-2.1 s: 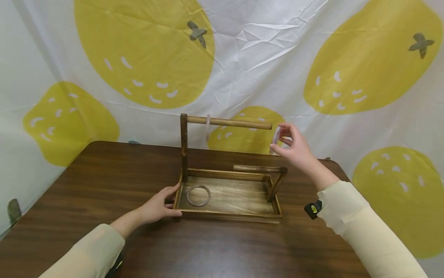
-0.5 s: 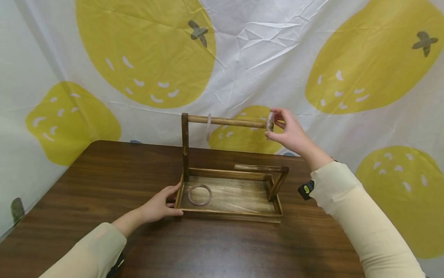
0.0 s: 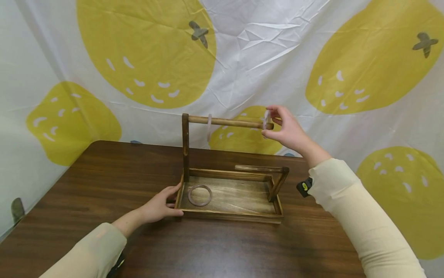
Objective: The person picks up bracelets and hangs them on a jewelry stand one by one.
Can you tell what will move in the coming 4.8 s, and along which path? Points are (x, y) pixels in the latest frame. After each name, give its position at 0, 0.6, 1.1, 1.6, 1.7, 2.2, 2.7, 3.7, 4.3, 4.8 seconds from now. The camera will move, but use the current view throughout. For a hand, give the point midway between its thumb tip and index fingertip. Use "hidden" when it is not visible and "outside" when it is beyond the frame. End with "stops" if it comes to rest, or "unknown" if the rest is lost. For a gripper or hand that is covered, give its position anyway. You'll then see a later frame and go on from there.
pale beaded bracelet with charm: (266, 122) (255, 121) (247, 121) (240, 121) (239, 121) (231, 123) (225, 125) (224, 128) stops
right hand: (264, 121) (254, 121) (246, 122) (241, 122) (240, 122) (233, 123) (227, 124) (225, 128) (225, 126) (229, 126)

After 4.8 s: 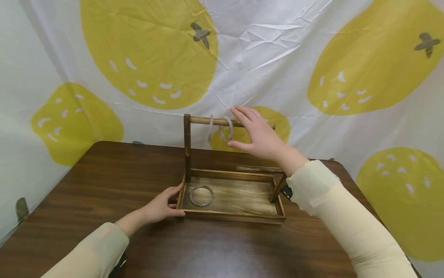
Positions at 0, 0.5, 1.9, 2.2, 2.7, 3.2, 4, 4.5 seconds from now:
right hand: (231, 126) (234, 139) (215, 177) (210, 180) (205, 183) (205, 186) (202, 189) (199, 192)

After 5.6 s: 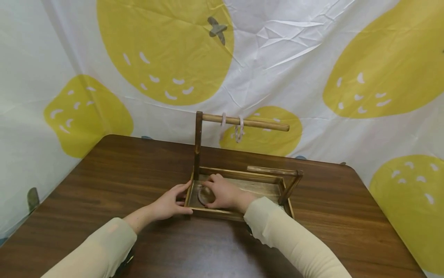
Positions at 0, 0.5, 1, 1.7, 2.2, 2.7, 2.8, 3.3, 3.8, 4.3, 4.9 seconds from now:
translucent mauve bangle: (207, 195) (208, 193) (211, 189) (212, 187) (214, 180) (223, 176) (225, 175) (236, 169) (249, 162) (262, 156) (279, 151)
right hand: (207, 191) (208, 189) (210, 185) (211, 184) (214, 178) (221, 173) (224, 173) (235, 167) (247, 160) (261, 154) (277, 148)

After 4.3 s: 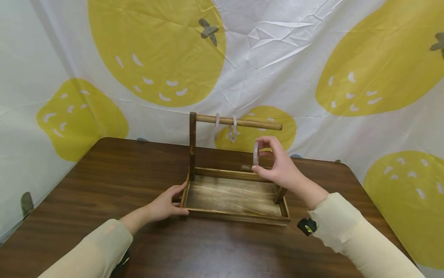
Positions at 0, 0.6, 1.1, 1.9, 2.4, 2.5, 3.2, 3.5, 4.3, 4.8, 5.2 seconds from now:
translucent mauve bangle: (256, 155) (272, 150) (282, 146) (289, 141) (286, 135) (286, 135) (282, 128) (278, 125) (270, 122) (264, 122) (259, 122)
right hand: (255, 153) (271, 147) (280, 143) (287, 136) (284, 130) (284, 129) (279, 124) (275, 123) (267, 121) (263, 120) (259, 121)

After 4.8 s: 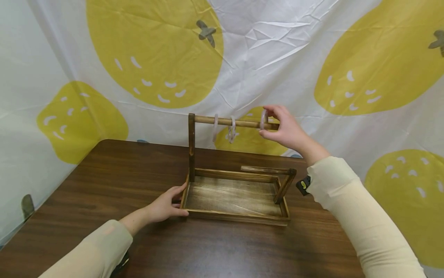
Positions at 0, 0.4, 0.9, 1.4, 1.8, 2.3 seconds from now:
translucent mauve bangle: (263, 122) (258, 122) (254, 123) (250, 125) (247, 126) (246, 129)
right hand: (262, 120) (257, 121) (253, 121) (249, 124) (246, 126) (245, 129)

